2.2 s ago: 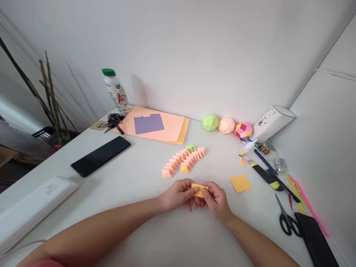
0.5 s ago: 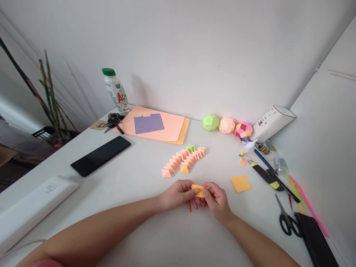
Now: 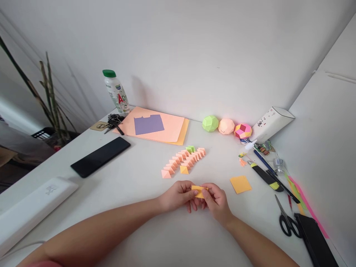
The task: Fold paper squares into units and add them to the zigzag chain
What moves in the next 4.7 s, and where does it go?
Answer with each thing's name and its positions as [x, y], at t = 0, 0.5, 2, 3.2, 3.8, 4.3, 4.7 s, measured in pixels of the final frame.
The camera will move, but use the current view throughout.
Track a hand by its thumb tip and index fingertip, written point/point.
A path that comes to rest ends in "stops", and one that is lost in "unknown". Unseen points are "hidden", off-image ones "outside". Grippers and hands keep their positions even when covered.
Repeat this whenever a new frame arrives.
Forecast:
orange paper square: [199, 191] [199, 190] [199, 191] [199, 187] [201, 189] [205, 185] [202, 187]
left hand: [200, 190]/[199, 198] [200, 189]/[199, 196] [202, 197]/[197, 200] [201, 190]/[197, 195] [201, 196]/[199, 197] [199, 185]/[194, 190] [196, 179]/[195, 190]
right hand: [203, 190]/[200, 191] [204, 188]/[202, 192] [205, 188]/[203, 194] [206, 192]/[209, 194] [200, 195]/[198, 193] [205, 190]/[202, 190] [202, 191]/[199, 192]

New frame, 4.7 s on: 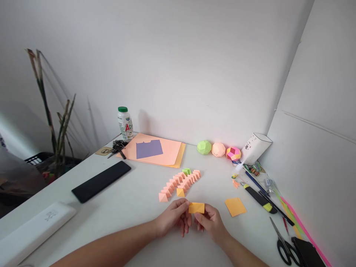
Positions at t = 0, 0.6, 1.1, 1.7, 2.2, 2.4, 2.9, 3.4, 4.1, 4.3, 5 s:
left hand: [191, 199]/[190, 211] [194, 203]/[189, 211] [192, 202]/[191, 209] [196, 214]/[194, 216] [196, 213]/[193, 217] [196, 212]/[193, 214] [194, 207]/[191, 211] [196, 212]/[192, 216] [197, 216]/[192, 224] [196, 218]/[191, 222] [192, 219]/[190, 219]
right hand: [196, 212]/[194, 214] [197, 216]/[198, 201] [195, 219]/[193, 222] [197, 213]/[197, 219] [197, 213]/[197, 220] [197, 212]/[199, 203] [198, 209]/[197, 216] [197, 210]/[197, 218] [196, 212]/[197, 220] [195, 215]/[195, 221] [202, 213]/[205, 217]

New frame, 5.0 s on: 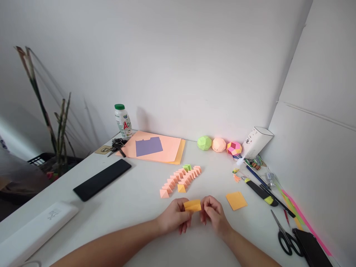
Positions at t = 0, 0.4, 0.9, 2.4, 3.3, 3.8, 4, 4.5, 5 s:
orange paper square: [192, 205] [193, 204] [199, 199] [199, 213] [197, 210] [197, 211] [197, 212] stops
left hand: [194, 214]/[191, 213] [194, 213]/[194, 214] [195, 204]/[189, 205] [198, 210]/[196, 208] [195, 211]/[199, 200] [198, 211]/[203, 206] [196, 211]/[202, 208] [198, 212]/[203, 212] [197, 212]/[203, 212]
right hand: [203, 207]/[207, 211] [197, 210]/[197, 215] [200, 203]/[202, 210] [200, 208]/[206, 215] [200, 207]/[204, 216] [200, 207]/[200, 208] [200, 206]/[201, 206] [200, 207]/[199, 208] [199, 207]/[199, 208]

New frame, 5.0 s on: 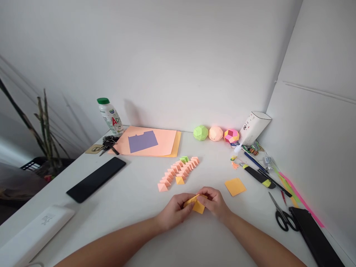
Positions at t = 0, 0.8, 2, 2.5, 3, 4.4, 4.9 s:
left hand: [196, 202]/[202, 201] [196, 200]/[200, 206] [195, 199]/[199, 205] [196, 200]/[198, 207] [196, 201]/[199, 208] [195, 196]/[196, 195] [194, 195]/[193, 196]

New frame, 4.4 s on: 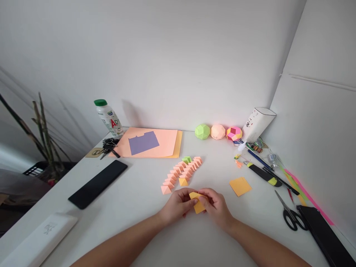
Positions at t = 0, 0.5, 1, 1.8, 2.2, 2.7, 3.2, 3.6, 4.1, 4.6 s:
orange paper square: [197, 202] [198, 206] [198, 208] [199, 209] [199, 211] [201, 211] [199, 209] [197, 203] [201, 199] [197, 202]
left hand: [200, 198]/[201, 197] [199, 197]/[197, 198] [199, 196]/[194, 200] [197, 195]/[191, 195] [199, 199]/[194, 202] [195, 198]/[193, 197] [197, 199]/[191, 202] [193, 193]/[189, 198] [189, 187]/[185, 196] [195, 192]/[192, 189]
right hand: [201, 197]/[197, 194] [200, 200]/[195, 199] [199, 201]/[194, 204] [200, 200]/[196, 203] [199, 202]/[196, 206] [202, 201]/[202, 207] [202, 202]/[204, 205] [204, 195]/[204, 197] [206, 191]/[207, 198] [202, 197]/[204, 198]

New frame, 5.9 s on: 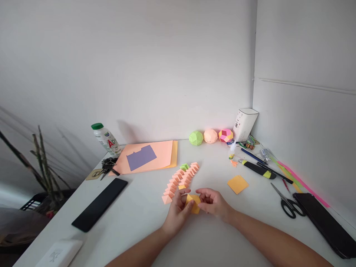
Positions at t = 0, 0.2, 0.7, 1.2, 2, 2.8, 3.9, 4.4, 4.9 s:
left hand: [192, 199]/[190, 193] [193, 201]/[190, 195] [193, 201]/[187, 201] [194, 204]/[197, 194] [196, 202]/[200, 202] [197, 202]/[199, 206] [197, 203]/[199, 207] [197, 203]/[198, 209] [197, 202]/[197, 206]
right hand: [199, 204]/[195, 193] [198, 207]/[194, 195] [198, 205]/[202, 206] [200, 201]/[202, 205] [201, 197]/[204, 199] [201, 197]/[201, 199] [202, 196]/[203, 200] [203, 195]/[201, 197] [200, 200]/[199, 202]

